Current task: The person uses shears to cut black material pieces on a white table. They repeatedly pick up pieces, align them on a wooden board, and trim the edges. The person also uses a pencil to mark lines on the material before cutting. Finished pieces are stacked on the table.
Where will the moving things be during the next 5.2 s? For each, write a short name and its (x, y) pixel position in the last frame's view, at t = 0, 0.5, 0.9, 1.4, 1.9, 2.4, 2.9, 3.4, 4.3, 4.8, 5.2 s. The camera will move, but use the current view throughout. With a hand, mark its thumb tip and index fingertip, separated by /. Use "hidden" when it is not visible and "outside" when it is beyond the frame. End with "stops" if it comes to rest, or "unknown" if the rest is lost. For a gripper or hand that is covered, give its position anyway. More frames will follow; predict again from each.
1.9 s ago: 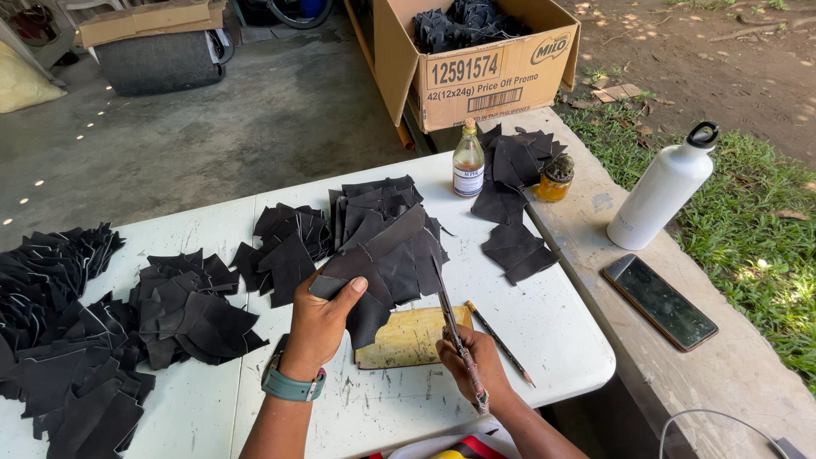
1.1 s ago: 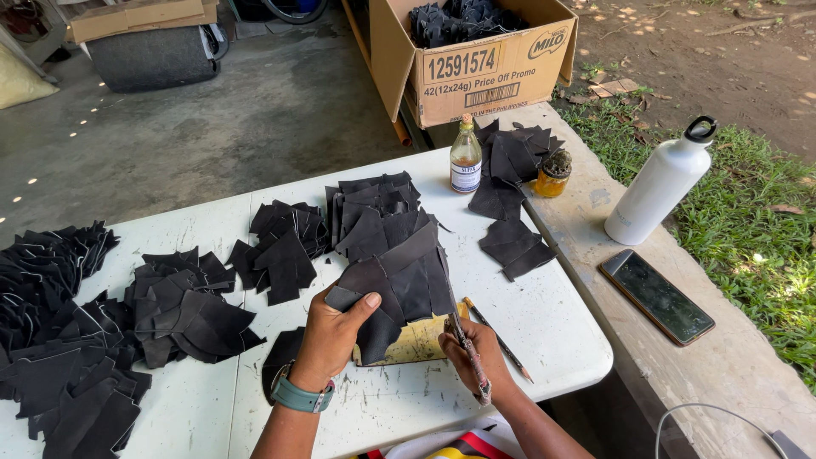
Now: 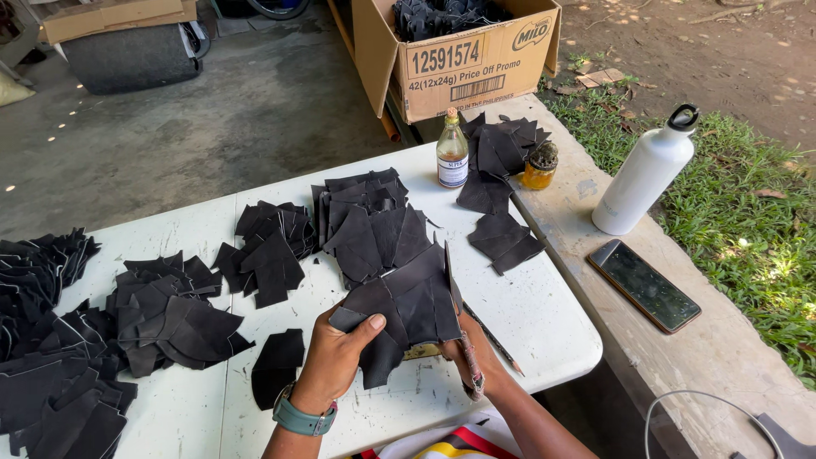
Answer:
large metal shears: (462, 329) (458, 330) (456, 342) (443, 351) (422, 347) (424, 354) (424, 354) (424, 354) (420, 336) (475, 301) (513, 298)
large black material piece: (400, 309) (397, 310) (391, 318) (370, 332) (375, 359) (417, 298) (385, 258) (375, 237) stops
thin black offcut strip: hidden hidden hidden hidden (403, 302) (403, 302) (403, 302) (404, 295) (530, 290) hidden hidden
left hand: (379, 321)/(385, 304) (376, 322)/(382, 309) (375, 327)/(378, 308) (350, 336)/(354, 314) (366, 350)/(371, 324) (403, 325)/(401, 301) (366, 262)/(361, 244) (411, 341)/(402, 325) (397, 343)/(393, 312) (390, 350)/(406, 329) (417, 360)/(416, 344)
right hand: (437, 335)/(439, 332) (435, 341)/(439, 345) (430, 344)/(436, 351) (437, 356)/(447, 356) (416, 372)/(417, 309) (443, 289)/(439, 280) (457, 298)/(457, 276) (425, 309)/(427, 296) (455, 357)/(453, 325) (505, 324)/(498, 297) (522, 256)/(542, 243)

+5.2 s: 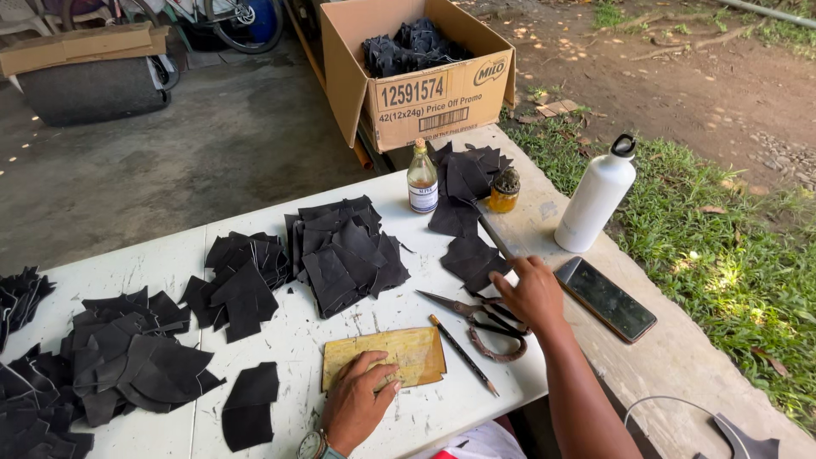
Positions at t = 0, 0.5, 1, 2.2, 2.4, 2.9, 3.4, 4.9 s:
yellow wooden board: (386, 358) (386, 358) (386, 358) (386, 358) (386, 358) (386, 358) (363, 351) (329, 358)
angular black material piece: (469, 258) (473, 245) (408, 339) (344, 369) (342, 370) (328, 357) (328, 357) (335, 373)
rounded black material piece: (485, 273) (486, 254) (433, 334) (433, 351) (428, 353) (397, 360) (398, 354) (410, 337)
left hand: (395, 385)/(393, 368) (400, 384)/(392, 364) (390, 326)/(387, 308) (338, 349)/(330, 335) (332, 343)/(318, 322) (379, 358)/(373, 354) (377, 352)/(375, 350) (332, 346)/(304, 323)
right hand: (492, 276)/(510, 262) (484, 254)/(502, 243) (465, 293)/(423, 308) (430, 312)/(427, 326) (424, 314)/(425, 333) (440, 327)/(444, 329) (432, 331)/(418, 312) (414, 332)/(413, 319)

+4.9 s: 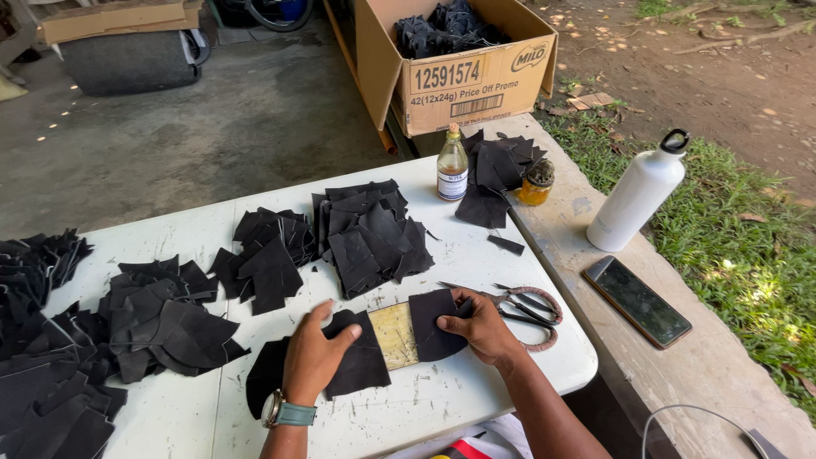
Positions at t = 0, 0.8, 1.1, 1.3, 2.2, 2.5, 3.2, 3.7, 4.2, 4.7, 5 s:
black pencil: hidden hidden hidden hidden hidden hidden hidden (482, 368) (482, 368) (482, 368) (462, 337)
yellow wooden board: (395, 335) (413, 333) (410, 335) (410, 335) (399, 330) (401, 318) (403, 313) (398, 317) (394, 317) (423, 267) (425, 263)
angular black material piece: (357, 353) (386, 339) (392, 338) (393, 338) (397, 326) (400, 314) (399, 312) (393, 313) (390, 313) (421, 263) (425, 260)
rounded black material piece: (437, 324) (445, 324) (445, 323) (445, 322) (451, 315) (455, 311) (453, 308) (446, 311) (444, 314) (471, 276) (475, 274)
left hand: (356, 327)/(329, 302) (382, 297)/(381, 293) (387, 298)/(385, 293) (388, 298)/(386, 294) (352, 270)/(357, 264) (288, 316)/(308, 313) (371, 345)/(372, 340) (372, 332)/(365, 320) (369, 333)/(361, 320) (417, 373)/(423, 347) (441, 335)/(443, 331)
right hand: (438, 319)/(438, 307) (446, 319)/(447, 302) (445, 316)/(447, 301) (445, 316)/(448, 300) (451, 310)/(456, 296) (456, 305)/(461, 291) (455, 304)/(462, 289) (454, 299)/(460, 260) (451, 307)/(448, 279) (480, 275)/(488, 249) (486, 274)/(495, 246)

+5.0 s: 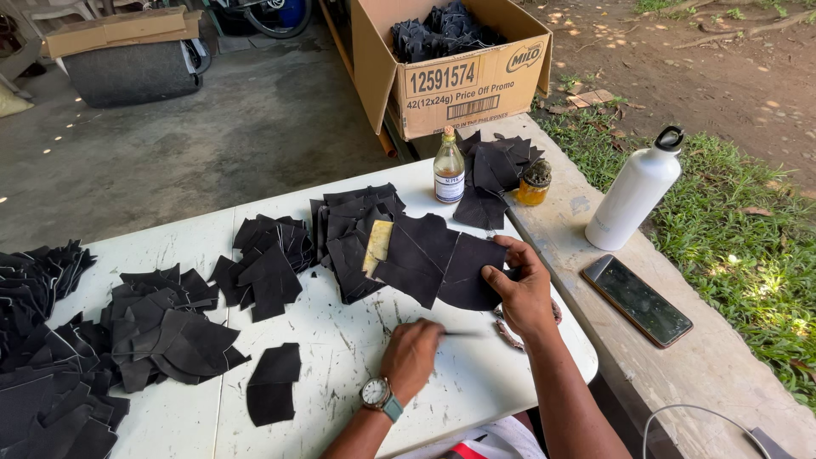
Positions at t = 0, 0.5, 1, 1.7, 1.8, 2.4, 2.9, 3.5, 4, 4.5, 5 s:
black pencil: (453, 334) (436, 306) (417, 274) stops
yellow wooden board: (418, 261) (415, 276) (401, 327) (399, 312) (398, 315) (398, 334) (399, 335) (402, 331) (402, 339) (401, 317) (421, 314)
angular black material piece: (417, 258) (415, 269) (387, 326) (344, 357) (326, 359) (326, 359) (326, 359) (326, 359) (326, 359) (344, 369) (381, 312)
rounded black material piece: (472, 272) (469, 282) (449, 317) (448, 308) (447, 311) (433, 316) (438, 319) (444, 320) (443, 322) (452, 312) (456, 309)
left hand: (440, 333)/(442, 329) (418, 332)/(414, 314) (381, 314)/(371, 296) (360, 296)/(340, 277) (363, 294)/(338, 269) (414, 290)/(412, 291) (418, 291)/(414, 289) (407, 274)/(414, 276) (422, 300)/(420, 293) (349, 363)/(326, 335) (372, 301)/(370, 287)
right hand: (483, 271)/(492, 243) (482, 279)/(492, 250) (453, 308)/(455, 285) (457, 299)/(462, 286) (453, 301)/(457, 288) (476, 288)/(449, 284) (458, 304)/(448, 272) (450, 314)/(452, 281) (441, 322)/(438, 308) (453, 310)/(449, 298) (457, 307)/(455, 290)

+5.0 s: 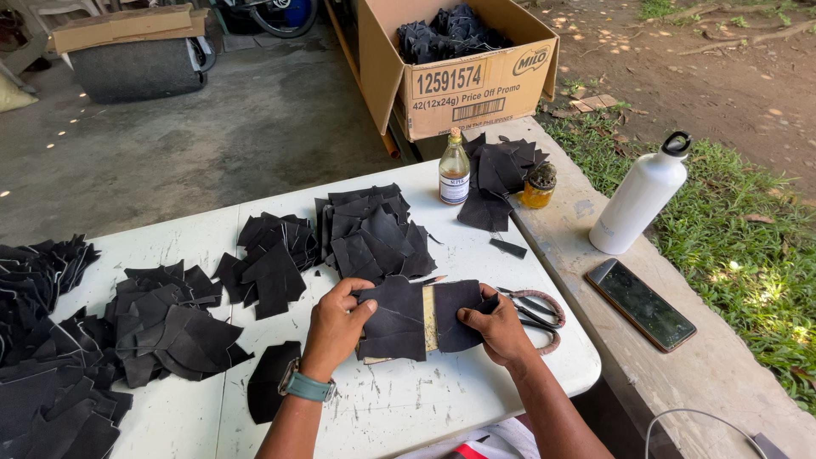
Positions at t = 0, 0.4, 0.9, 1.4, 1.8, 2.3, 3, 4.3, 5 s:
black pencil: (430, 279) (430, 279) (430, 279) (430, 279) (430, 279) (430, 279) (430, 279) (403, 355) (403, 380)
yellow wooden board: (423, 320) (415, 323) (406, 325) (405, 319) (408, 315) (405, 318) (396, 359) (360, 367) (360, 367)
angular black material piece: (391, 319) (403, 320) (402, 323) (412, 317) (411, 314) (403, 317) (399, 358) (383, 358) (383, 358)
rounded black material piece: (458, 315) (457, 314) (456, 315) (466, 312) (467, 308) (462, 311) (452, 347) (438, 346) (438, 346)
left hand: (375, 306)/(372, 292) (380, 293)/(378, 289) (382, 293)/(380, 288) (292, 262)/(323, 263) (254, 301)/(298, 300) (301, 319)/(335, 321) (373, 352)/(372, 341) (370, 386)/(372, 350) (372, 395)/(373, 353)
right hand: (459, 314)/(457, 296) (459, 313)/(456, 296) (457, 313)/(455, 295) (468, 309)/(463, 291) (471, 305)/(468, 286) (466, 307)/(464, 289) (454, 347)/(463, 335) (409, 374)/(407, 362) (390, 389)/(402, 382)

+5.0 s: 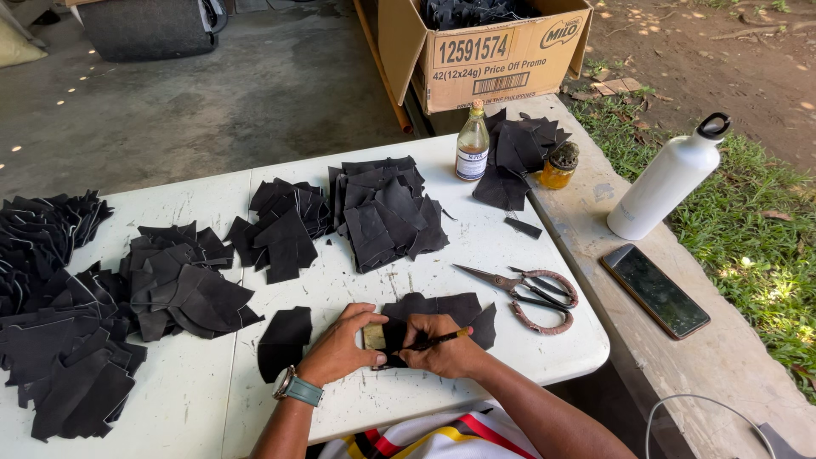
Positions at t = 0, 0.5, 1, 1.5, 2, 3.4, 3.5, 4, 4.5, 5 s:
black pencil: (436, 340) (435, 341) (437, 342) (515, 262) (496, 253) hidden hidden hidden hidden (481, 236)
angular black material piece: (403, 319) (403, 319) (403, 319) (403, 319) (411, 318) (436, 253) (437, 252) (434, 251) (444, 266) (439, 281)
rounded black material piece: (462, 315) (462, 315) (462, 315) (462, 315) (472, 317) (512, 256) (513, 256) (513, 254) (514, 253) (508, 271)
left hand: (383, 363)/(386, 323) (384, 364)/(386, 322) (383, 365)/(386, 322) (394, 338)/(375, 306) (386, 304)/(379, 299) (445, 291)/(436, 262) (445, 292)/(438, 265) (445, 287)/(445, 283) (456, 310)/(457, 299) (425, 289)/(433, 270)
right hand: (402, 358)/(414, 351) (400, 358)/(416, 352) (401, 361)/(417, 355) (497, 295)/(512, 270) (489, 268)/(507, 236) (469, 288)/(467, 276) (471, 290)/(469, 274) (462, 292)/(466, 276) (469, 295)/(472, 280) (533, 309)/(501, 257)

